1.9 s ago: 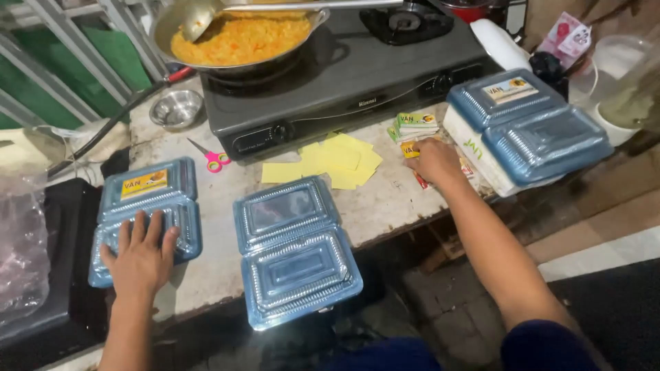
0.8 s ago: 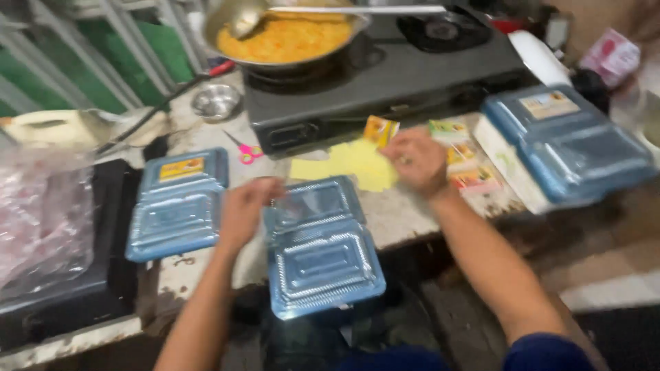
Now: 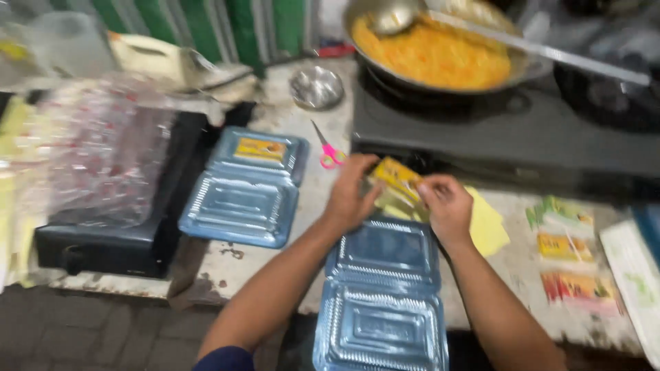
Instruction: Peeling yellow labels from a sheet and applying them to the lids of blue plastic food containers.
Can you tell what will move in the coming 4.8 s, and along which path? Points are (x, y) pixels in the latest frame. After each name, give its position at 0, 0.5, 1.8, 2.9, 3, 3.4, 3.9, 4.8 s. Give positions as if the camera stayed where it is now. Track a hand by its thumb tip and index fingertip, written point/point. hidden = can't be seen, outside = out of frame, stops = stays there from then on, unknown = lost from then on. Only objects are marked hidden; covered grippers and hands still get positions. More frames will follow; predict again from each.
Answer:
yellow VAN label: (398, 178) (401, 159) (410, 177) (411, 179) (410, 177) (410, 178) (410, 178) (422, 180)
left hand: (381, 182)/(376, 158) (408, 197)/(410, 190) (410, 212)/(413, 204) (406, 207)/(410, 200) (404, 206)/(409, 200) (402, 206)/(407, 201) stops
right hand: (420, 185)/(427, 181) (410, 197)/(409, 181) (401, 209)/(400, 206) stops

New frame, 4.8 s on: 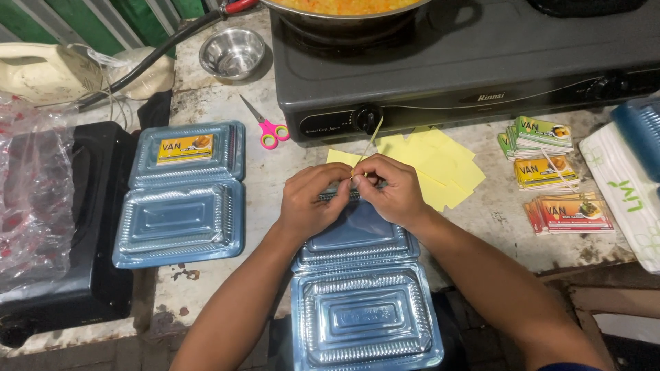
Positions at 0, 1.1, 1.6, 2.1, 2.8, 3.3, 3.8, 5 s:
yellow VAN label: (370, 141) (369, 141) (357, 142) (327, 170) (348, 163) (355, 222) (358, 223) (354, 220)
pale yellow backing paper: hidden hidden (360, 170) (430, 161) stops
left hand: (352, 177)/(354, 175) (353, 178)/(351, 175) (344, 172)/(344, 177) (315, 169)/(317, 178) (353, 197)/(344, 187) (336, 233)/(324, 212) (336, 230)/(325, 216) (334, 235)/(317, 207)
right hand: (354, 176)/(353, 177) (354, 172)/(353, 174) (369, 165)/(369, 165) (473, 138)/(470, 154) (379, 181)/(380, 173) (379, 231)/(375, 219) (379, 232)/(391, 199) (379, 232)/(389, 203)

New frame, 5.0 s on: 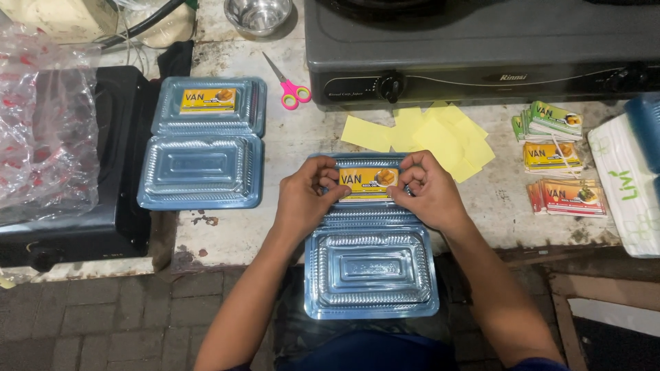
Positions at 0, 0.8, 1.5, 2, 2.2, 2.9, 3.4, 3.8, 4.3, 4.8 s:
yellow VAN label: (368, 181) (366, 183) (367, 186) (367, 186) (367, 186) (369, 186) (372, 194) (371, 189) (374, 192) (373, 198)
left hand: (348, 193)/(335, 166) (364, 194)/(361, 171) (344, 191)/(343, 172) (348, 187)/(316, 176) (347, 185)/(314, 172) (345, 190)/(312, 168) (335, 197)/(312, 170) stops
right hand: (390, 194)/(402, 169) (374, 213)/(363, 180) (392, 216)/(378, 179) (398, 198)/(409, 169) (396, 204)/(413, 169) (394, 214)/(419, 172) (402, 221)/(424, 177) (403, 215)/(427, 172) (423, 203)/(457, 159) (428, 223)/(461, 169)

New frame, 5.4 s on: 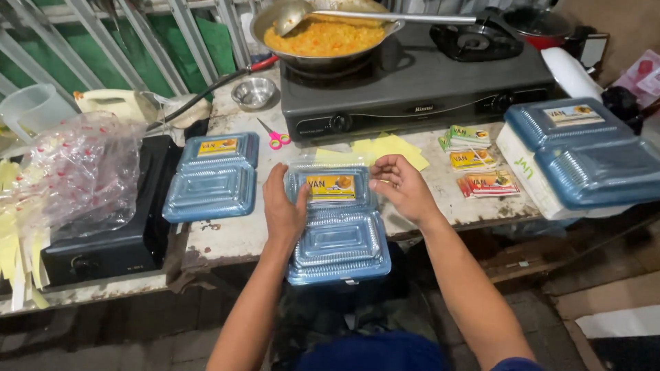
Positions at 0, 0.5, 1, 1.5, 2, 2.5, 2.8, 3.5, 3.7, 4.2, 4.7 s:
yellow VAN label: (330, 187) (341, 183) (313, 183) (325, 188) (340, 195) (359, 204) (361, 201) (338, 190) (334, 184) (330, 180) (324, 181)
left hand: (306, 186)/(286, 166) (352, 182)/(334, 146) (371, 163)/(370, 159) (328, 218)/(333, 204) (327, 213)/(321, 214) (327, 204)/(322, 207) (329, 199)/(321, 201) (324, 182)/(322, 179) (320, 168)/(311, 159) (295, 206)/(288, 197) (285, 198)/(288, 210)
right hand: (371, 186)/(379, 162) (373, 188)/(381, 161) (374, 195)/(384, 163) (386, 187)/(365, 188) (378, 202)/(366, 200) (370, 199)/(363, 199) (370, 201)/(364, 199) (373, 204)/(366, 201) (379, 207)/(371, 202) (377, 215)/(380, 210) (369, 212)/(375, 218)

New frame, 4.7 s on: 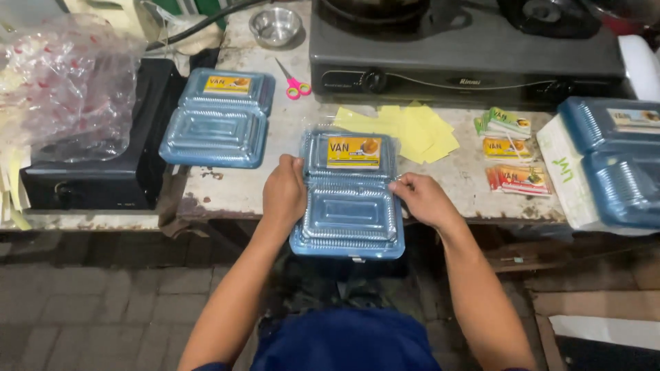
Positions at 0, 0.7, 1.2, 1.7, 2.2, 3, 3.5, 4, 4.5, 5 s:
yellow VAN label: (354, 150) (356, 148) (350, 134) (247, 73) (228, 83) (234, 101) stops
clear bluish clamshell container: (349, 187) (350, 183) (351, 176) (235, 119) (222, 118) (227, 131) stops
yellow VAN label: hidden hidden hidden hidden (506, 148) (506, 148) (506, 148) (494, 150) (502, 130) (488, 143)
left hand: (300, 159)/(300, 172) (301, 162)/(300, 170) (293, 147)/(299, 163) (195, 93)/(178, 83) (227, 101)/(202, 68) (249, 125)/(224, 107) (255, 152)/(230, 134) (233, 148)/(211, 124) (357, 142)/(353, 144) (339, 136)/(335, 142)
right hand: (388, 190)/(392, 196) (394, 176)/(404, 182) (399, 170)/(399, 174) (366, 236)/(371, 194) (357, 246)/(357, 205) (369, 269)/(367, 213) (497, 159)/(511, 146) (500, 150)/(501, 160) (512, 120)/(526, 123) (472, 158)/(490, 155)

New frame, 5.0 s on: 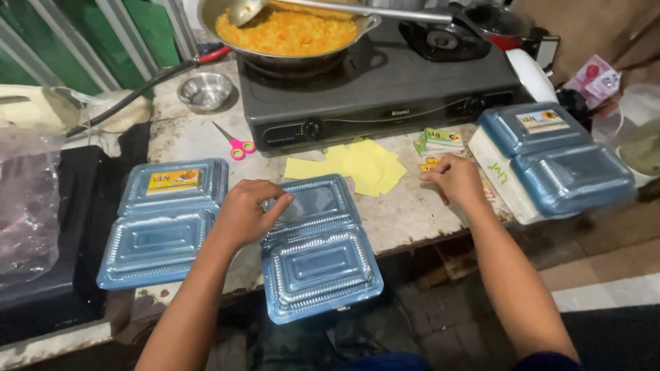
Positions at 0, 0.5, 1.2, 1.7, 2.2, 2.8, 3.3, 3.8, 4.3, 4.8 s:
yellow VAN label: (431, 165) (315, 128) (300, 151) (283, 135) (297, 132) (301, 139) (299, 141) (301, 142) (291, 148) (293, 145)
left hand: (291, 196)/(288, 203) (318, 146)/(317, 137) (292, 164)/(289, 152) (307, 160)/(306, 152) (302, 156)/(304, 149) (304, 161)/(308, 155) (304, 162)/(306, 157) (300, 162)/(305, 159) (302, 164)/(306, 169) (305, 162)/(306, 160)
right hand: (421, 182)/(436, 175) (310, 157)/(311, 150) (317, 145)/(318, 133) (306, 156)/(303, 149) (304, 160)/(304, 156) (306, 163)/(306, 160) (305, 165)/(305, 163) (304, 168)/(304, 165) stops

